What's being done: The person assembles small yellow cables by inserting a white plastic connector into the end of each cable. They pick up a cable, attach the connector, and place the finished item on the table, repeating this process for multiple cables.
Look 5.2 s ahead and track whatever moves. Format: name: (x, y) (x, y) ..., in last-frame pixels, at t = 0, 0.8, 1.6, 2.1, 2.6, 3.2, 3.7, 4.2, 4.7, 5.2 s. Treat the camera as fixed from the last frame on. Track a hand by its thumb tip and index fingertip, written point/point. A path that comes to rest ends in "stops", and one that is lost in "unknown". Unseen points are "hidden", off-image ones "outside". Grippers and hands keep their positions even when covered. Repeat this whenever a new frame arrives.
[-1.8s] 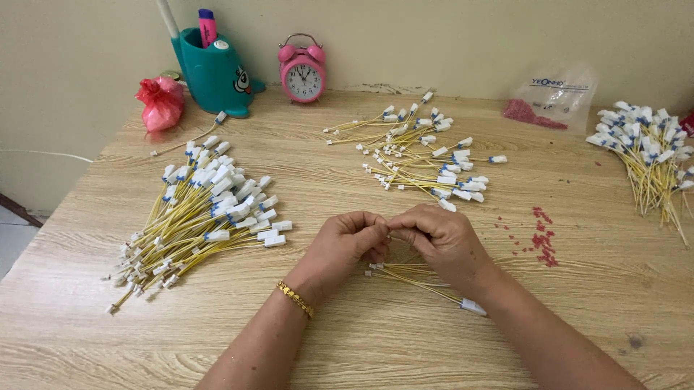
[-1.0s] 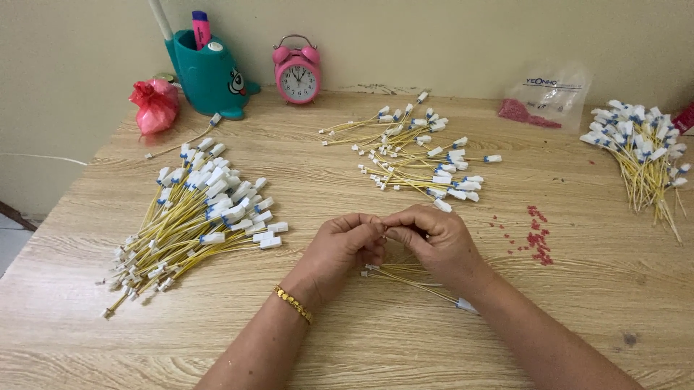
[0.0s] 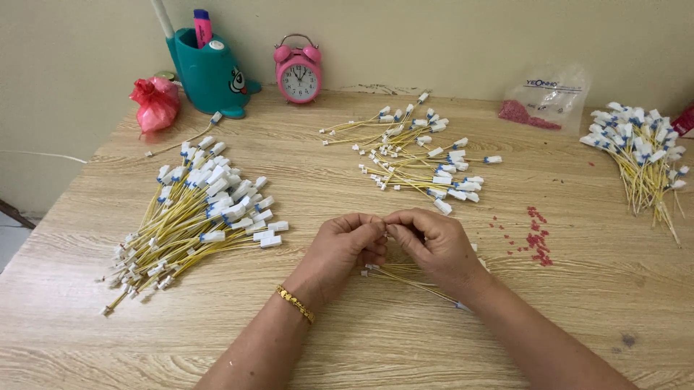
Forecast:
yellow cable with white connectors: (421, 235) (418, 233) (423, 236) (424, 257) stops
yellow cable with white connectors: (419, 191) (419, 191) (419, 191) (419, 191) (420, 190) (409, 211) (410, 210) (415, 210) (427, 227) (428, 230)
left hand: (387, 227)/(386, 231) (380, 223)/(376, 213) (387, 230)/(381, 210) (384, 235)/(383, 216) (384, 236)/(390, 232) (378, 226)/(380, 214) (377, 219)/(374, 206) (379, 225)/(377, 220) stops
right hand: (391, 223)/(384, 220) (395, 229)/(389, 221) (397, 238)/(391, 231) (403, 237)/(395, 237) (410, 178)/(410, 177) (416, 158)/(410, 161) (401, 206)/(405, 211) (414, 208)/(412, 213) (498, 220)/(496, 225) (495, 224)/(496, 225)

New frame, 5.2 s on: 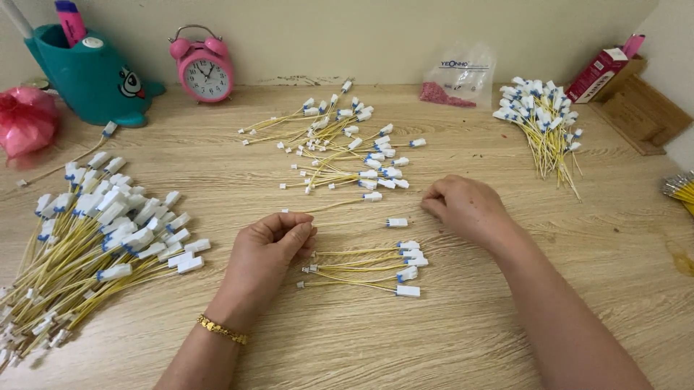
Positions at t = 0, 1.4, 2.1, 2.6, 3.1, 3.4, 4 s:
left hand: (309, 228)/(312, 223) (325, 216)/(329, 213) (325, 215)/(326, 211) (320, 215)/(320, 209) (324, 217)/(318, 204) stops
right hand: (426, 206)/(428, 207) (340, 223)/(340, 215) (339, 218)/(333, 215) (340, 218)/(332, 213) (335, 216)/(326, 201) (332, 216)/(321, 204) (331, 221)/(326, 216)

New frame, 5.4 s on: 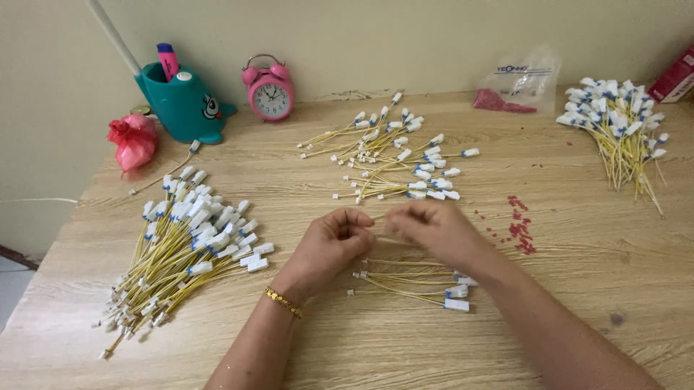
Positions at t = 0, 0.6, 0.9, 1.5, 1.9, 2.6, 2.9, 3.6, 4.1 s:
left hand: (373, 239)/(371, 226) (342, 215)/(344, 205) (335, 209)/(340, 200) (356, 219)/(357, 214) (357, 217)/(357, 216) (360, 220)/(358, 217) (361, 218)/(361, 211) (360, 213)/(360, 209) (364, 215)/(358, 205)
right hand: (395, 225)/(387, 221) (405, 209)/(405, 205) (433, 208)/(434, 204) (465, 184)/(458, 187) (483, 208)/(484, 206) (485, 200)/(489, 198) (436, 217)/(427, 203) (373, 218)/(367, 211) (366, 223)/(360, 210)

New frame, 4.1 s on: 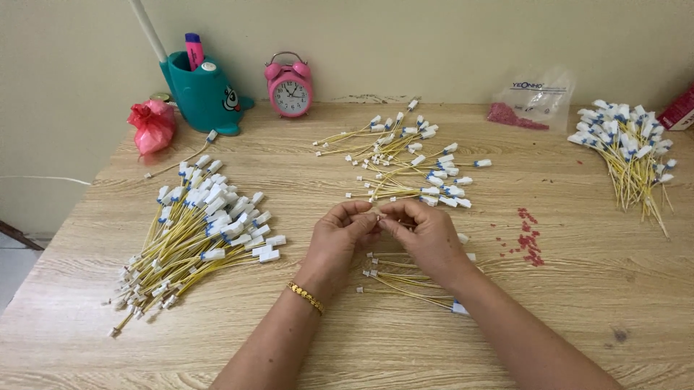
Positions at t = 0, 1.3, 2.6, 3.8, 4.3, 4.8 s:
right hand: (379, 223)/(374, 210) (380, 223)/(380, 215) (384, 223)/(383, 221) stops

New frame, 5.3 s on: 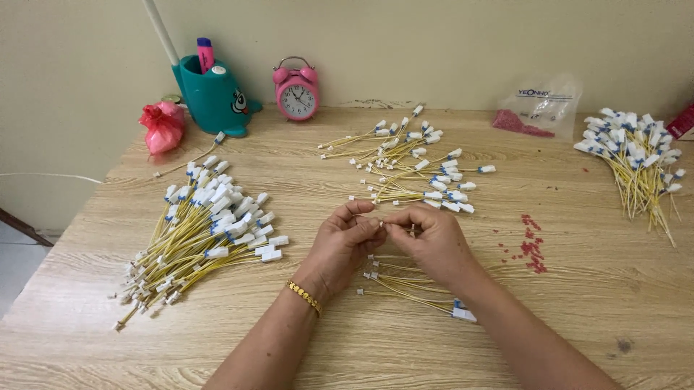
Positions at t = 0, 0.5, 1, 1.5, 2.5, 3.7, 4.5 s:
yellow cable with white connectors: (413, 230) (413, 230) (412, 230) (412, 230) (415, 232) (417, 261) (417, 261)
yellow cable with white connectors: hidden hidden hidden hidden hidden (405, 199) (412, 216)
right hand: (388, 229)/(382, 222) (389, 227)/(385, 220) (385, 227)/(380, 222) (385, 223)/(381, 219) (388, 234)/(384, 227) (416, 167)/(416, 168) (501, 203)/(498, 202)

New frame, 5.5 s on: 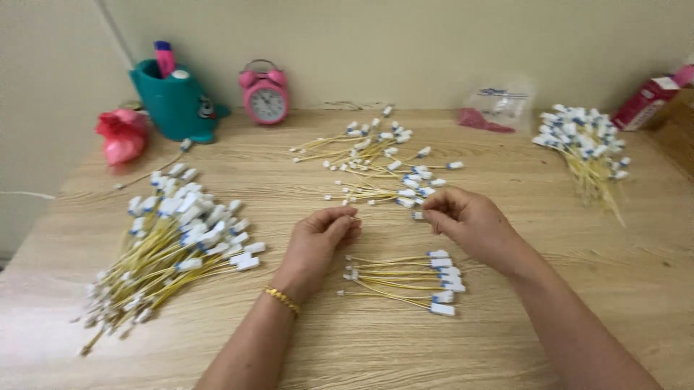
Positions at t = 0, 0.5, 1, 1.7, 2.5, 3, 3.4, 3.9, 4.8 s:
right hand: (429, 219)/(423, 208) (366, 217)/(360, 217) (360, 219)/(351, 216) (360, 222)/(348, 207) (359, 221)/(354, 219) (363, 222)/(356, 219) (360, 225)/(354, 216) (362, 223)/(362, 222) (362, 220)/(353, 217)

